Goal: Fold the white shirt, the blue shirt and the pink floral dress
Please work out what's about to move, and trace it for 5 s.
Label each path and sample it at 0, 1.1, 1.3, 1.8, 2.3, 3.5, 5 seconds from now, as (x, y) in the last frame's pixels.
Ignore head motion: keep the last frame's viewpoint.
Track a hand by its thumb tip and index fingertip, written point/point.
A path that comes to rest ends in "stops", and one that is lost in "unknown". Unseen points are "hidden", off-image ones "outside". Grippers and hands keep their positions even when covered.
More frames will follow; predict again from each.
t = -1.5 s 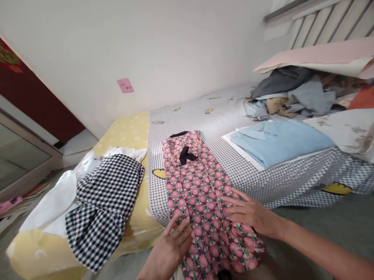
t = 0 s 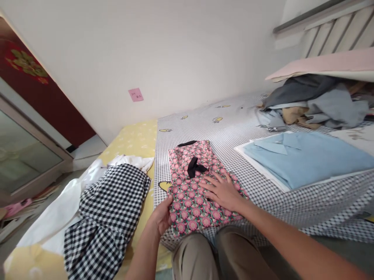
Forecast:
left hand: (174, 196)/(179, 195) (164, 203)/(168, 196) (160, 217)/(165, 211) (178, 235)/(175, 229) (178, 224)/(183, 233) (156, 218)/(154, 213) (184, 189)/(179, 180)
right hand: (205, 193)/(197, 185) (208, 189)/(201, 181) (208, 190)/(200, 181) (208, 189)/(201, 181) (208, 189)/(202, 180) (207, 188)/(201, 180) (225, 167)/(220, 163)

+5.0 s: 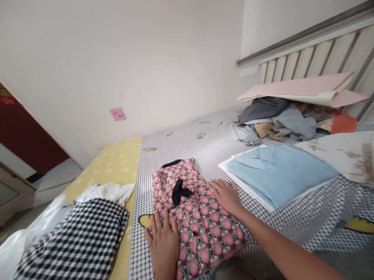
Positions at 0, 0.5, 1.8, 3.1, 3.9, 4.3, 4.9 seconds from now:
right hand: (213, 188)/(208, 183) (195, 172)/(198, 174) (191, 175)/(192, 168) (183, 207)/(179, 198) (183, 204)/(179, 195) stops

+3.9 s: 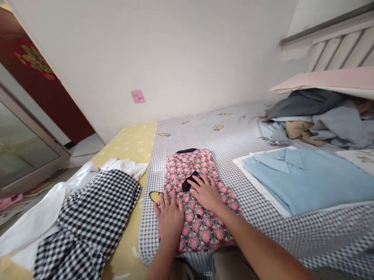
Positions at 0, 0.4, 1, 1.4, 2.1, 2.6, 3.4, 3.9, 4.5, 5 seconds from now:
left hand: (178, 201)/(174, 191) (178, 201)/(173, 191) (178, 201)/(173, 190) (178, 202)/(173, 190) (178, 202)/(174, 191) (179, 202)/(174, 191) (180, 201)/(175, 191) (181, 204)/(182, 189) stops
right hand: (190, 189)/(188, 180) (190, 189)/(187, 180) (190, 189)/(188, 180) (191, 189)/(188, 180) (191, 189)/(188, 180) (191, 189)/(188, 180) (193, 189)/(189, 181) (195, 186)/(192, 176) (196, 185)/(193, 172) (195, 186)/(192, 179)

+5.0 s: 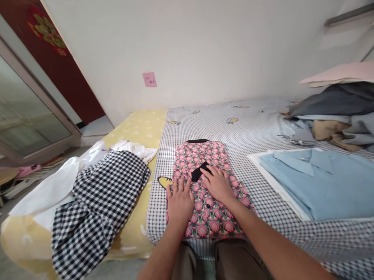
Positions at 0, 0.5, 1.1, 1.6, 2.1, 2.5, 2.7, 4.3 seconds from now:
right hand: (204, 176)/(200, 169) (203, 176)/(201, 169) (203, 176)/(201, 169) (203, 175)/(200, 169) (203, 176)/(201, 169) (203, 176)/(201, 169) (203, 176)/(201, 169) (184, 206)/(175, 186)

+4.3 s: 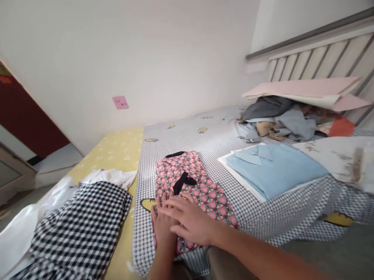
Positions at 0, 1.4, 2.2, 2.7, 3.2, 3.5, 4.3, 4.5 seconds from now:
left hand: (172, 209)/(173, 196) (169, 206)/(169, 193) (169, 206)/(168, 194) (169, 207)/(168, 194) (171, 205)/(169, 193) (150, 212)/(153, 200) (157, 244)/(163, 213) (156, 233)/(164, 211)
right hand: (170, 224)/(158, 206) (200, 194)/(196, 185) (199, 195)/(195, 186) (199, 196)/(196, 186) (201, 194)/(196, 184) (225, 204)/(217, 184) (220, 210)/(208, 200) (219, 206)/(208, 197)

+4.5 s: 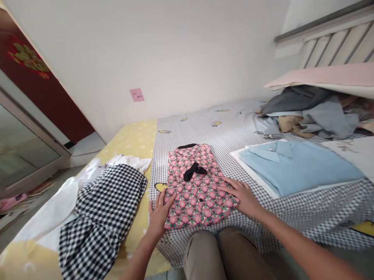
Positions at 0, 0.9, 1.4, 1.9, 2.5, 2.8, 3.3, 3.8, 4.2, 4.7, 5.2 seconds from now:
pink floral dress: (197, 187) (200, 216) (193, 189) (191, 188) (194, 188) (192, 187) (194, 188) (194, 188) (193, 188) (192, 187) (191, 186)
left hand: (167, 212)/(175, 195) (173, 236)/(177, 224) unknown
right hand: (228, 196)/(217, 187) (247, 228)/(246, 228) (209, 165)/(211, 170) (210, 166)/(211, 170) (182, 179)/(181, 171) unknown

